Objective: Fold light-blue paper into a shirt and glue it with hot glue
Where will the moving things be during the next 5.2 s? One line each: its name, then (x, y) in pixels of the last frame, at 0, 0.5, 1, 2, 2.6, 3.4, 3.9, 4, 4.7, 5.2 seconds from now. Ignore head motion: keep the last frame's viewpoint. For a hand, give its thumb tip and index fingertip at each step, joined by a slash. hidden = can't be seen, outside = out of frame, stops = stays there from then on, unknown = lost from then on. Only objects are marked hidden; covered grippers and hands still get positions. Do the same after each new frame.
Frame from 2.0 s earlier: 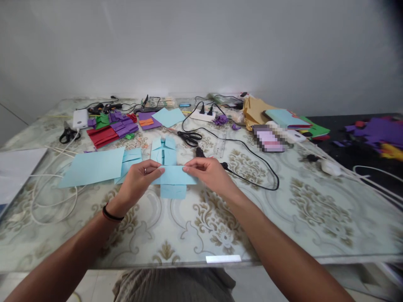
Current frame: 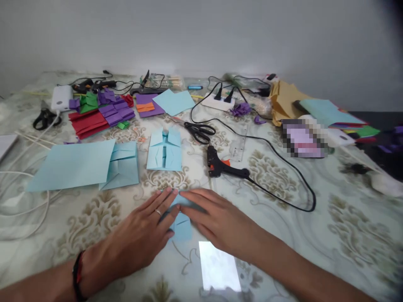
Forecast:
light-blue folded paper shirt piece: (179, 216) (178, 215) (176, 216) (184, 229) (185, 231) (187, 232) (186, 222) (187, 222) (185, 232) (185, 232)
left hand: (170, 228)/(182, 206) (172, 242)/(184, 209) (170, 237)/(185, 211) (158, 240)/(187, 238) (158, 261)/(188, 248) (162, 267)/(186, 254) (163, 258)/(191, 231) (164, 261)/(192, 232) (169, 259)/(186, 249) (166, 245)/(188, 239)
right hand: (193, 216)/(180, 209) (208, 219)/(194, 214) (201, 227)/(183, 208) (197, 220)/(196, 218) (197, 217)/(192, 207) (193, 213)/(184, 196) (199, 205)/(192, 197) (199, 206)/(192, 197) (188, 207)/(185, 188) (193, 209)/(187, 205)

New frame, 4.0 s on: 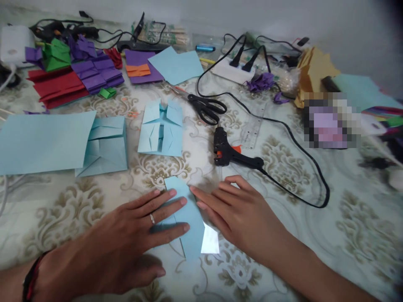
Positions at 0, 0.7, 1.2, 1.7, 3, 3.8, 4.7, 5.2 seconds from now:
light-blue folded paper shirt piece: (183, 218) (180, 230) (180, 231) (178, 227) (175, 226) stops
left hand: (155, 258)/(188, 229) (160, 259)/(181, 248) (158, 244)/(184, 237) (159, 233)/(176, 221) (153, 219)/(173, 209) (154, 221)/(175, 209) (156, 225)/(178, 213) (155, 221)/(178, 212)
right hand: (200, 201)/(191, 188) (186, 201)/(183, 178) (192, 204)/(185, 200) (192, 193)/(190, 200) (192, 207)/(181, 203) (191, 215)/(182, 206) (194, 220)/(180, 207) (205, 217)/(191, 209)

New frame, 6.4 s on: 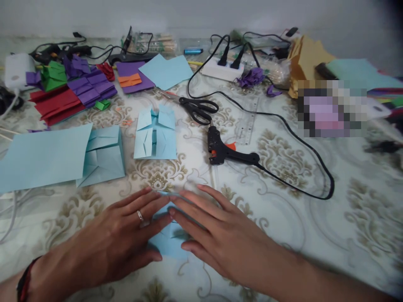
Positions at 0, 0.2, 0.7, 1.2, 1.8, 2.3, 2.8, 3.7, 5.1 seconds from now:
light-blue folded paper shirt piece: (170, 228) (170, 227) (171, 228) (170, 235) (171, 246) (168, 239) (152, 235) (146, 245) (139, 268)
left hand: (157, 247)/(175, 216) (155, 248)/(172, 217) (152, 233)/(170, 218) (156, 215)/(168, 206) (160, 230)/(161, 216) (158, 224)/(146, 234) (147, 217)/(141, 228) (147, 224)/(148, 234) (152, 232)/(160, 229)
right hand: (179, 241)/(173, 212) (179, 249)/(169, 210) (186, 245)/(184, 217) (179, 224)/(180, 203) (180, 233)/(176, 215) (169, 221)/(177, 231) (176, 209)/(179, 224) (177, 222)/(180, 231) (184, 236)/(157, 248)

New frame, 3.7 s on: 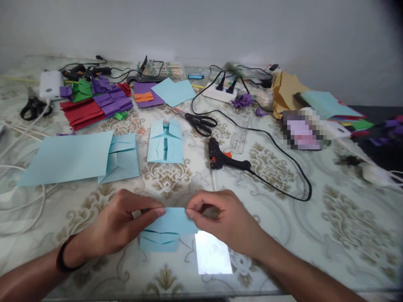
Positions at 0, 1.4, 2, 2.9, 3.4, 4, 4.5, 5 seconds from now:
light-blue folded paper shirt piece: (162, 229) (158, 246) (165, 232) (169, 232) (165, 232) (165, 227) (165, 232) (167, 234)
left hand: (164, 211)/(162, 223) (167, 218)/(172, 219) (165, 219)/(172, 186) (169, 223)/(177, 223) (169, 222)/(170, 219) (166, 216)/(166, 194) (167, 219)/(169, 192) (168, 224)/(168, 204)
right hand: (187, 212)/(190, 219) (193, 222)/(173, 229) (188, 236)/(182, 240) (177, 234)/(187, 234) (173, 232)/(170, 206) (173, 217)/(186, 228) (178, 208)/(190, 226) (176, 217)/(198, 227)

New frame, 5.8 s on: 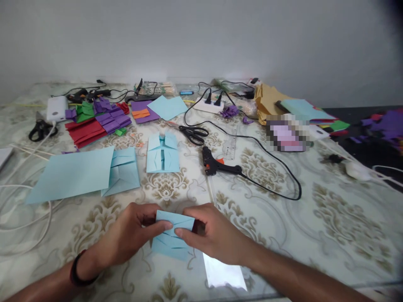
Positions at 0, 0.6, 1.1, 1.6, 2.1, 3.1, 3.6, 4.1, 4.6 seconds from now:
light-blue folded paper shirt piece: (173, 234) (169, 239) (171, 239) (163, 246) (166, 233) (170, 237) (171, 247) (170, 255) (170, 257)
left hand: (170, 222)/(154, 234) (170, 232)/(155, 243) (174, 233)/(157, 247) (171, 242)/(154, 251) (171, 235)/(164, 237) (173, 239)/(154, 243) (173, 239)/(155, 249) (175, 236)/(155, 251) (174, 242)/(166, 251)
right hand: (176, 232)/(196, 237) (177, 228)/(195, 237) (178, 236)/(194, 239) (182, 234)/(191, 237) (179, 235)/(185, 236) (175, 234)/(185, 235) (178, 242)/(184, 242) (178, 244)/(177, 243) (178, 244)/(177, 242)

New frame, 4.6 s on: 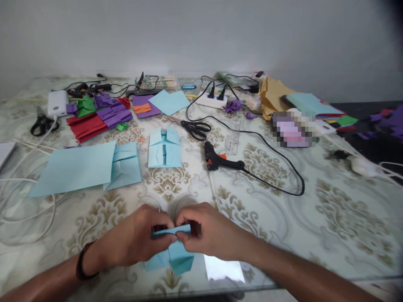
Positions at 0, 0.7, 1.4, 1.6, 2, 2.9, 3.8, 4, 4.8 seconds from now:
light-blue folded paper shirt piece: (172, 249) (169, 245) (168, 237) (169, 234) (168, 247) (167, 212) (169, 224) (167, 222) (167, 213)
left hand: (176, 235)/(168, 243) (171, 230)/(164, 238) (172, 219)/(171, 230) (169, 216)/(170, 226) (173, 224)/(172, 230) (167, 213)/(163, 192) (173, 220)/(165, 228) unknown
right hand: (180, 237)/(179, 235) (184, 221)/(186, 222) (190, 225)/(191, 223) (187, 217)/(189, 216) (183, 228)/(184, 231) (179, 210)/(186, 211) (183, 224)/(188, 227) (186, 221)/(193, 223) (186, 203)/(187, 206)

